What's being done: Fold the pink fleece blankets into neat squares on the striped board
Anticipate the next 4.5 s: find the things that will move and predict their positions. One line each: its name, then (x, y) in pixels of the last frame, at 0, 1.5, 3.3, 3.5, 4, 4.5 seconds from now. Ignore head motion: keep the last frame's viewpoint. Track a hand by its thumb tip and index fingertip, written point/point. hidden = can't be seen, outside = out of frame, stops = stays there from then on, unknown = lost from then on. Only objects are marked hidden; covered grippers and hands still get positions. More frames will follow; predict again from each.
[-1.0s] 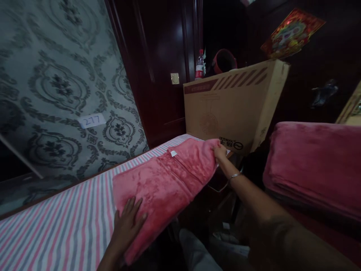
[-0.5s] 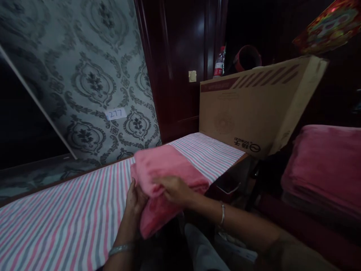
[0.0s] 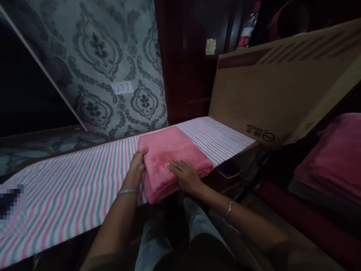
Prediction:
pink fleece blanket: (172, 158) (172, 161) (144, 120) (142, 144) (149, 161) (149, 161)
right hand: (180, 176)/(166, 166) (170, 195)/(167, 196) unknown

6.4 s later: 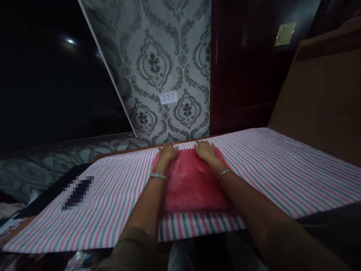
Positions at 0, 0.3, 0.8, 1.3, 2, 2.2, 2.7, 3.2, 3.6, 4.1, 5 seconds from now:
left hand: (175, 149)/(173, 147) (168, 156)/(169, 156) (164, 157)/(167, 155) (164, 156)/(162, 153) (175, 192)/(169, 177) (174, 192)/(169, 178) (140, 214)/(141, 206) (151, 209)/(152, 203) (147, 210)/(147, 202) (149, 198)/(149, 189) (150, 197)/(155, 191)
right hand: (197, 147)/(196, 146) (199, 155)/(200, 154) (199, 155)/(200, 153) (198, 153)/(199, 150) (206, 189)/(205, 173) (207, 189)/(205, 173) (208, 189)/(206, 174) (208, 189)/(206, 174) (210, 187)/(207, 174) (250, 201)/(243, 194) (241, 200)/(238, 200)

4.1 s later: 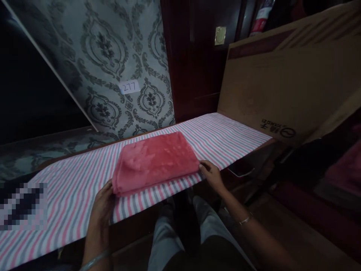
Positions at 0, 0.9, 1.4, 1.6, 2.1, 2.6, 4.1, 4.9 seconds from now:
left hand: (118, 185)/(118, 179) (119, 182)/(124, 177) (118, 180)/(122, 180) (125, 183)/(129, 177) (123, 187)/(128, 183) (121, 182)/(126, 179) (120, 181)/(121, 177) (127, 159)/(130, 160)
right hand: (199, 164)/(196, 163) (193, 165)/(193, 167) (192, 167)/(192, 168) (192, 167)/(192, 168) (192, 168)/(192, 168) (192, 168)/(192, 168) (194, 163)/(200, 165) (178, 142)/(181, 144)

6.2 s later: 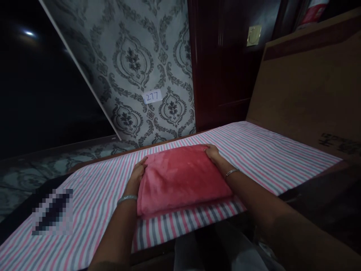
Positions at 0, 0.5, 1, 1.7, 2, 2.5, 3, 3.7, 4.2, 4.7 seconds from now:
left hand: (150, 164)/(148, 156) (141, 180)/(139, 175) (140, 192)/(138, 184) unknown
right hand: (204, 151)/(200, 146) (216, 171)/(217, 173) (223, 175)/(221, 169) (232, 197)/(225, 180) (229, 180)/(224, 176) (218, 152)/(216, 152) (203, 173)/(196, 156) (223, 186)/(217, 179) (223, 187)/(217, 182) (222, 188)/(217, 182)

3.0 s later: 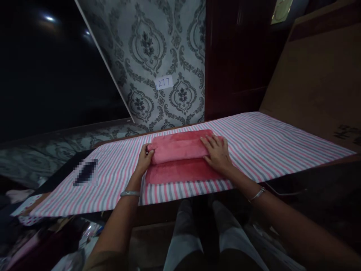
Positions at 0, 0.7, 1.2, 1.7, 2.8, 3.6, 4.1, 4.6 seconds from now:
left hand: (153, 150)/(152, 145) (178, 198)/(191, 191) unknown
right hand: (204, 153)/(200, 138) (221, 164)/(217, 159) (220, 166)/(217, 162) (220, 166)/(216, 162) (225, 168)/(225, 155) (228, 169)/(224, 159) (230, 173)/(221, 160) (241, 168)/(230, 158)

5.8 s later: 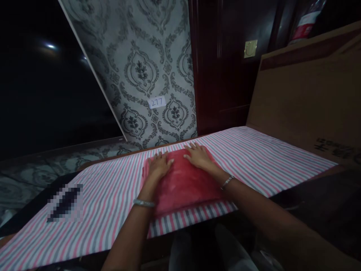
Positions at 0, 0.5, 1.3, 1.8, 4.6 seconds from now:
pink fleece blanket: (182, 179) (182, 179) (182, 179) (183, 178) (190, 190)
left hand: (171, 161)/(165, 154) (165, 162)/(160, 158) (156, 195)/(158, 183) (151, 212)/(158, 197) (154, 158)/(150, 159)
right hand: (185, 156)/(186, 146) (189, 157)/(191, 150) (217, 177)/(213, 166) (228, 196)/(224, 175) unknown

